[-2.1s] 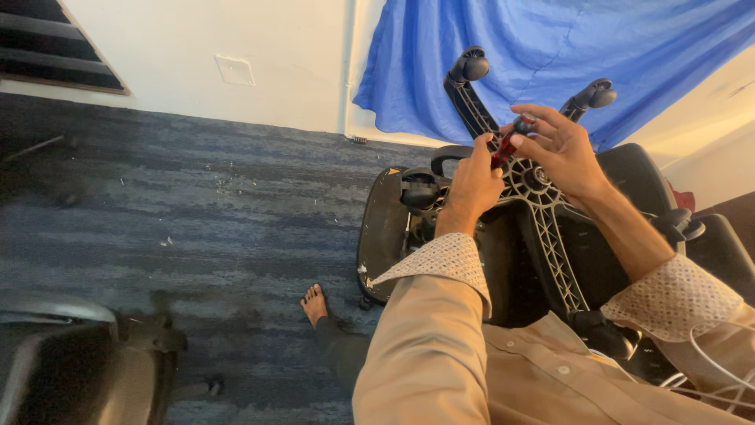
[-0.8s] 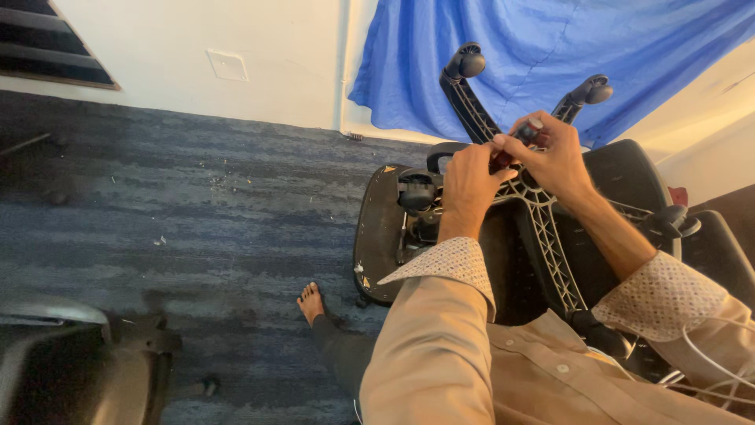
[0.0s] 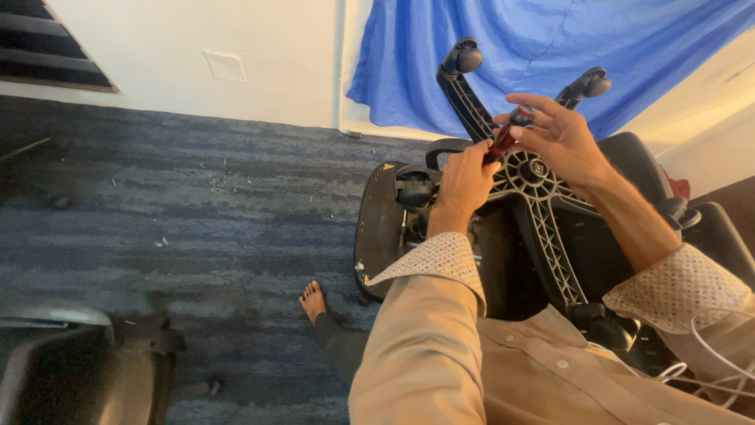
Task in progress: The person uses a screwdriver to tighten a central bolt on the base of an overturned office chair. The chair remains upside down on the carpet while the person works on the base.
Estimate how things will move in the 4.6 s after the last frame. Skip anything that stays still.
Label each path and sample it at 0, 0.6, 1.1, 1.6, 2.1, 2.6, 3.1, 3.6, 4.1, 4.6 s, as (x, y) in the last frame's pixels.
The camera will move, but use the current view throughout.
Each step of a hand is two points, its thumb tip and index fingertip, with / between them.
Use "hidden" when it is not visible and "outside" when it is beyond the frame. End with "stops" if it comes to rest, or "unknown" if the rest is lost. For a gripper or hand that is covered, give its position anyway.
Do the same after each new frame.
left hand: (502, 161)/(492, 139) (502, 160)/(489, 131) (505, 162)/(488, 142) (511, 157)/(492, 140) (500, 169)/(482, 152) (484, 179)/(472, 151) (461, 200)/(458, 194) (460, 191)/(457, 185) (464, 209)/(461, 188) (464, 202)/(463, 186)
right hand: (515, 130)/(509, 101) (508, 133)/(502, 107) (508, 132)/(504, 107) (508, 124)/(507, 95) (496, 138)/(500, 115) (495, 136)/(498, 112) (510, 129)/(500, 102) (506, 127)/(496, 102) (514, 123)/(507, 106) (507, 130)/(499, 104)

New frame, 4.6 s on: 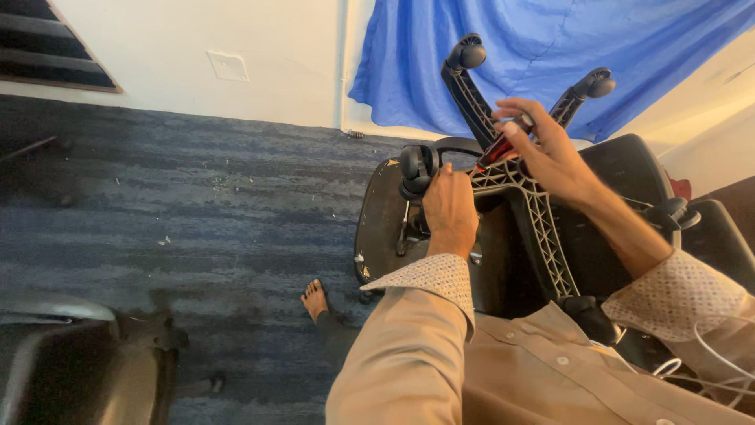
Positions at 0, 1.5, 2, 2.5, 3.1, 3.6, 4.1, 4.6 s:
right hand: (505, 127)/(497, 101) (498, 139)/(505, 110) (513, 135)/(510, 105) (522, 136)/(525, 96) (507, 136)/(506, 106) (508, 128)/(505, 104) (494, 140)/(496, 106) (503, 138)/(503, 113)

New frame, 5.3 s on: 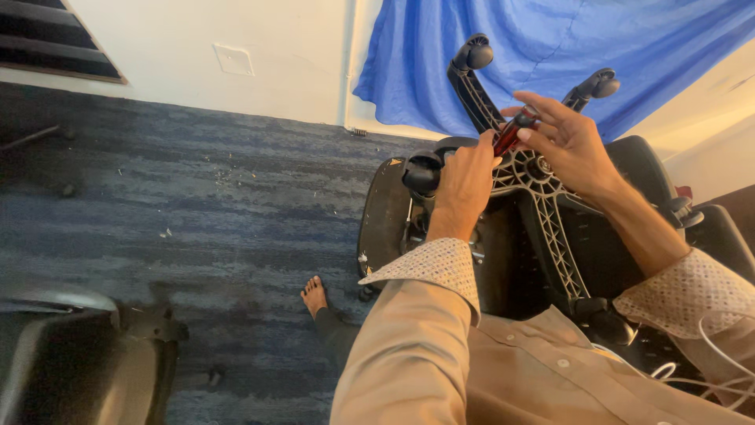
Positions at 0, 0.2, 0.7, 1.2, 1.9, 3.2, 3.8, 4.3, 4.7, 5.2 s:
left hand: (500, 157)/(489, 139) (514, 162)/(494, 145) (520, 165)/(492, 150) (516, 167)/(490, 148) (509, 162)/(492, 143) (509, 166)/(493, 153) (503, 161)/(489, 145) (505, 162)/(491, 151) (510, 167)/(494, 145) (510, 168)/(494, 150)
right hand: (525, 133)/(518, 98) (514, 135)/(514, 120) (510, 141)/(517, 126) (515, 138)/(522, 122) (527, 139)/(521, 112) (509, 136)/(506, 131) (526, 135)/(518, 112) (527, 133)/(521, 108) (517, 133)/(521, 124) (513, 132)/(522, 122)

